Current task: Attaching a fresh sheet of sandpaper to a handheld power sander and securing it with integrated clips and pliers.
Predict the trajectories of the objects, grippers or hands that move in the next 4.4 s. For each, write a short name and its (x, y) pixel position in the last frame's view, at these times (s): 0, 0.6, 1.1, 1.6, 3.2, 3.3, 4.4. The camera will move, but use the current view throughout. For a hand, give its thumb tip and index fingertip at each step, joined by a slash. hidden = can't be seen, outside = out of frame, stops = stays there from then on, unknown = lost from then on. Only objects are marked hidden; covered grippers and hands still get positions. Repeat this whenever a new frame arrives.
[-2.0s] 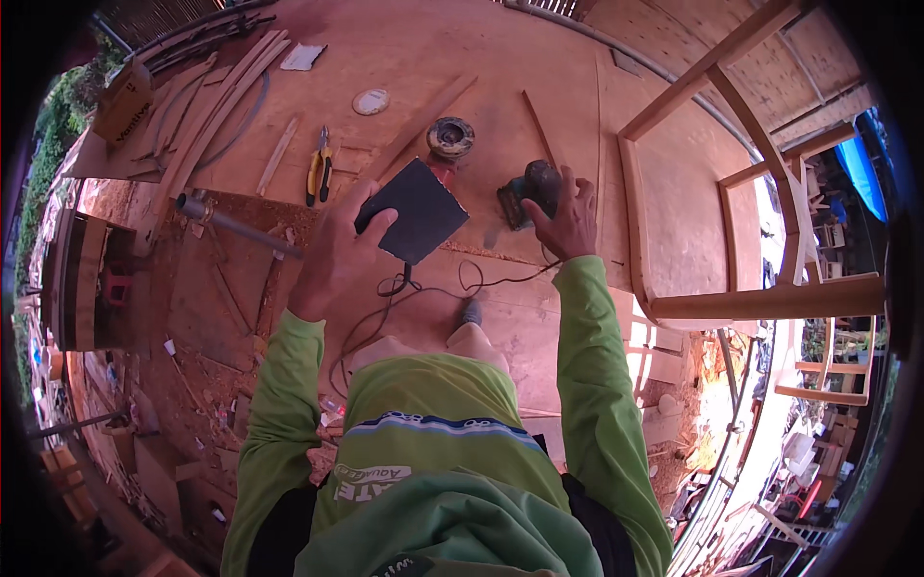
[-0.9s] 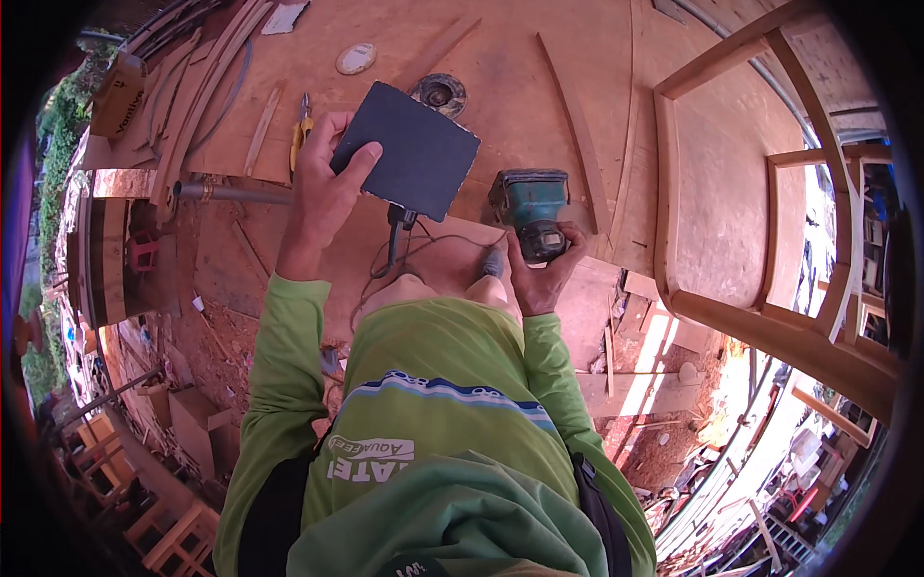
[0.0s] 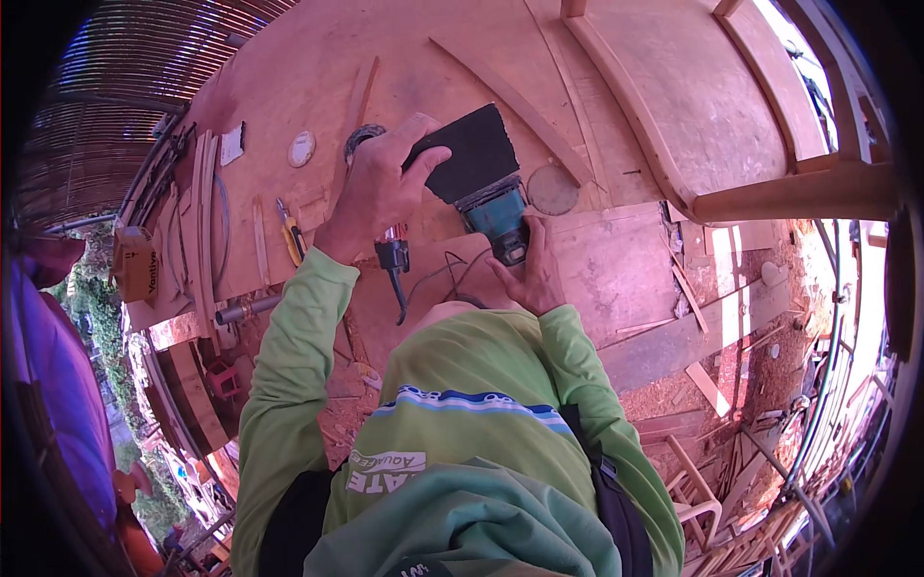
left hand: (446, 153)/(438, 134) (450, 157)/(442, 137) (457, 164)/(445, 144) (470, 206)/(461, 194) (472, 187)/(464, 175) stops
right hand: (491, 260)/(527, 216) (489, 258)/(532, 202) (494, 259)/(500, 189) (492, 259)/(500, 188) (486, 256)/(526, 185) (485, 256)/(524, 185) (485, 239)/(519, 181)

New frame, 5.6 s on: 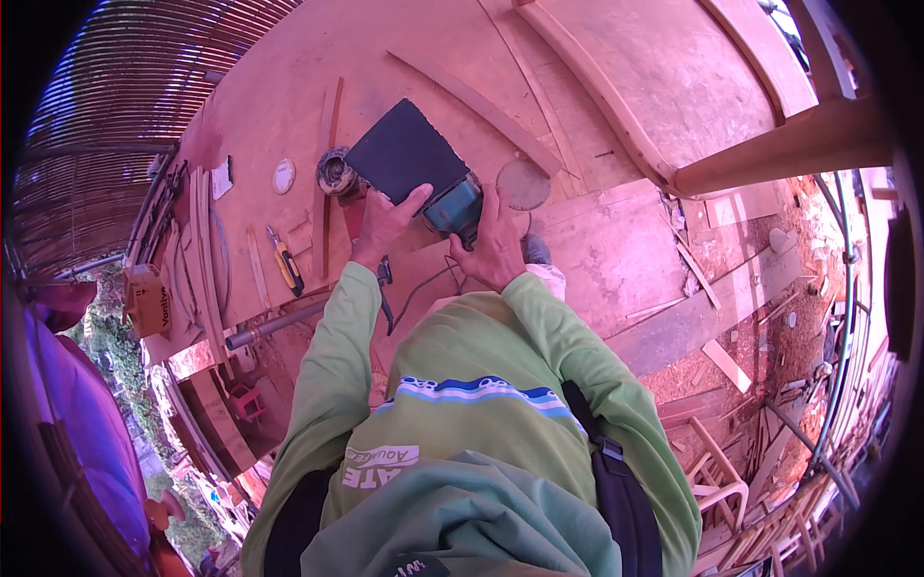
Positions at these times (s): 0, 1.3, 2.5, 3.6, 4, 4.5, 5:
black sandpaper sheet: (406, 156) (343, 162) (377, 171) (492, 140) (478, 164) (441, 176) (452, 160)
teal power sander: (455, 209) (454, 202) (484, 181) (335, 234) stops
left hand: (428, 187)/(420, 172) (370, 177)/(357, 157) (400, 189)/(396, 174) (433, 200)/(437, 199) (437, 207)/(437, 206) (439, 202)/(428, 195) (446, 212)/(434, 205)
right hand: (453, 240)/(483, 183) (486, 221)/(508, 182) (521, 191)/(537, 177) (521, 138)/(516, 119) (517, 152)/(522, 117) (454, 195)/(444, 186) (456, 203)/(450, 201)

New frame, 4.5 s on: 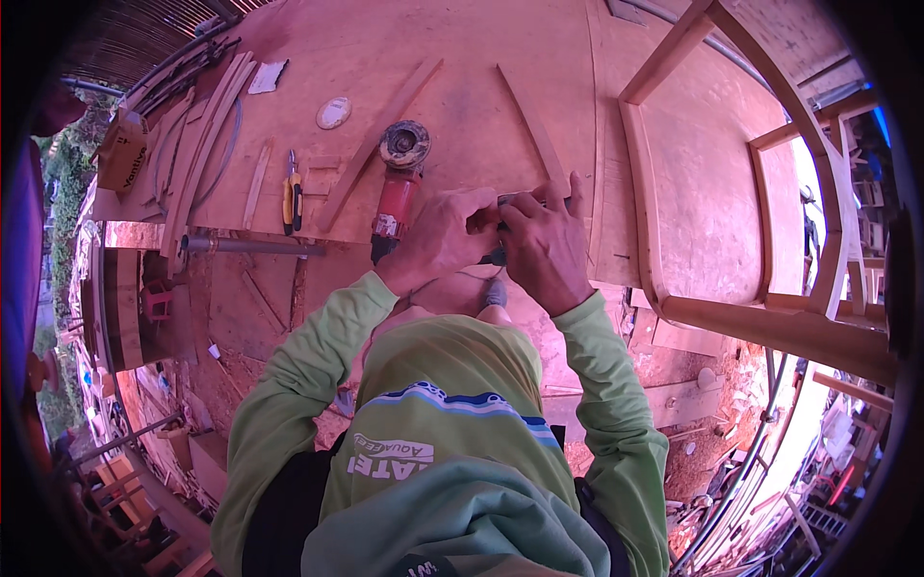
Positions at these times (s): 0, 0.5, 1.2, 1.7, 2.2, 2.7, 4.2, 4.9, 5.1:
black sandpaper sheet: (508, 211) (525, 203) (527, 209) (542, 184) (572, 159) (534, 188) (588, 199) stops
left hand: (494, 231)/(488, 220) (496, 243)/(487, 230) (503, 212)/(503, 219) (427, 196)/(422, 194) (510, 214)/(508, 207) (504, 218)/(500, 217) (518, 208)/(514, 208) (516, 189)/(515, 196) (523, 198)/(517, 202)
right hand: (509, 232)/(506, 221) (506, 239)/(503, 235) (520, 229)/(521, 218) (598, 193)/(586, 191) (593, 216)/(598, 212) (574, 220)/(589, 192) (527, 213)/(528, 212) (533, 205)/(533, 196) (531, 207)/(532, 200)

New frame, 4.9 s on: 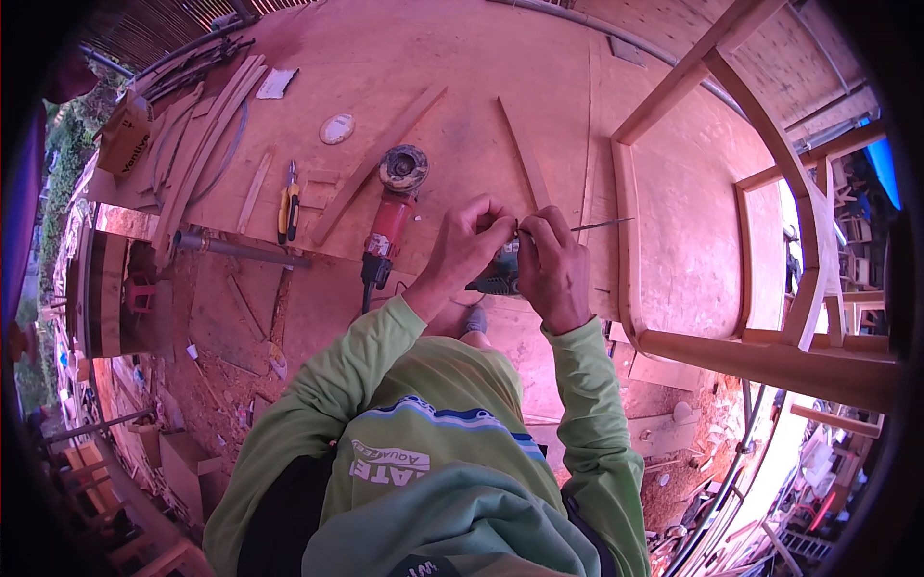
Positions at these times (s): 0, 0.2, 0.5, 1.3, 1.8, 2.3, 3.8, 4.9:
black sandpaper sheet: (577, 228) (575, 227) (593, 232) (561, 257) (546, 300) (550, 296) (556, 262) (537, 256)
left hand: (508, 220)/(506, 226) (513, 229)/(508, 232) (450, 164)/(453, 176) (514, 235)/(528, 226) (511, 237)/(508, 239) (507, 260)/(502, 261) (523, 246)/(519, 249) (469, 195)/(459, 206)
right hand: (522, 236)/(524, 228) (521, 238)/(522, 231) (536, 247)/(541, 247) (617, 266)/(606, 279) (554, 267)/(553, 256) (564, 263)/(564, 256) (537, 252)/(539, 246) (588, 239)/(585, 245)

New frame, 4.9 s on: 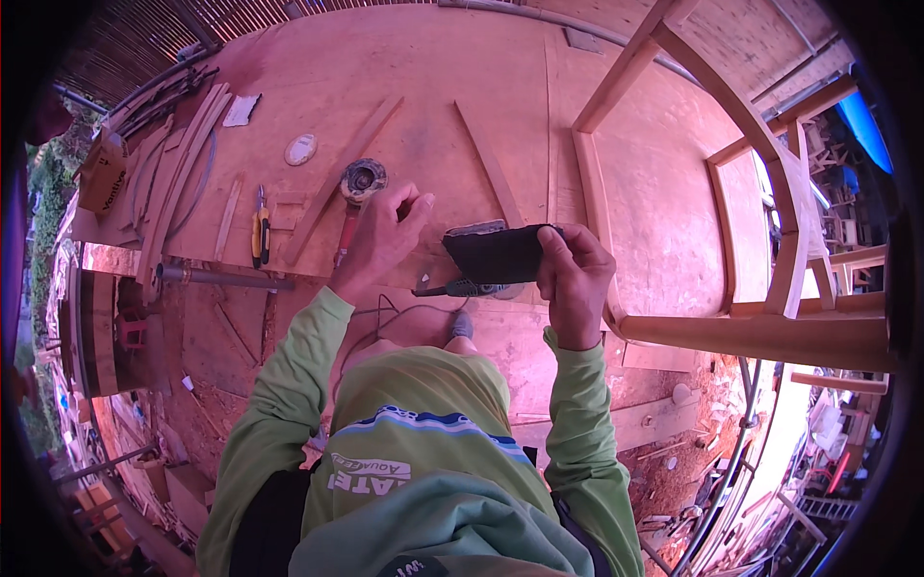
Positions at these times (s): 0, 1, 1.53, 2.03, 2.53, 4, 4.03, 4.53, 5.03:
black sandpaper sheet: (500, 254) (556, 218) (508, 226) (529, 273) (546, 266) (548, 254) (552, 258) (485, 307) (483, 290)
left hand: (429, 201)/(422, 212) (513, 268)/(511, 269) (480, 243)/(475, 235) (478, 254)/(476, 254) (486, 254)/(481, 248) (397, 239)/(392, 251) (399, 268)/(391, 279) (460, 326)/(462, 302) (451, 311)/(455, 302)
right hand: (550, 232)/(548, 238) (581, 255)/(578, 248) (553, 262)/(574, 229) (492, 258)/(493, 248) (496, 254)/(500, 248) (565, 237)/(563, 238) (577, 240)/(572, 241) (540, 281)/(526, 273) (510, 294)/(509, 283)

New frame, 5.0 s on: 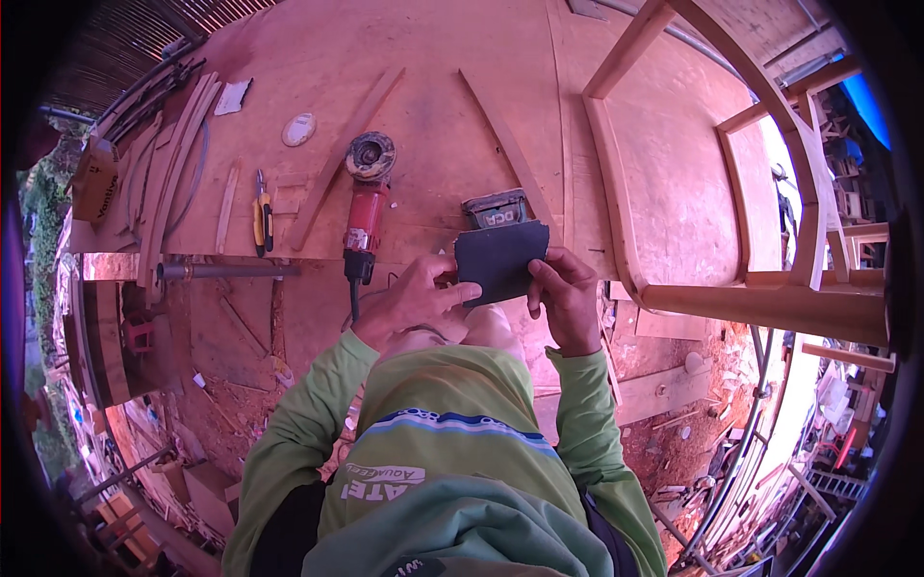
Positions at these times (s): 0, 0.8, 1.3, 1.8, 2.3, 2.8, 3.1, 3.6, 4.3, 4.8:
black sandpaper sheet: (501, 263) (475, 154) (467, 155) (472, 163) (454, 135) (450, 144) (458, 168) (465, 179) (441, 163) (461, 180)
teal power sander: (497, 215) (497, 215) (508, 226) (505, 225) (504, 224) (499, 227) (494, 227) (491, 244) (478, 251) (481, 251)
left hand: (469, 287)/(472, 277) (457, 181)/(447, 181) (456, 188)/(449, 181) (457, 194)/(446, 186) (448, 178)/(438, 170) (446, 184)/(439, 174) (452, 197)/(451, 197) (456, 206)/(458, 207) (434, 204)/(428, 206) (446, 213)/(433, 209)
right hand: (531, 265)/(528, 253) (519, 274)/(523, 264) (504, 237)/(518, 224) (506, 235)/(516, 226) (506, 240)/(518, 228) (508, 256)/(507, 258) (504, 248)/(502, 251) (497, 267)/(497, 263) (455, 288)/(498, 263) (454, 290)/(498, 254)

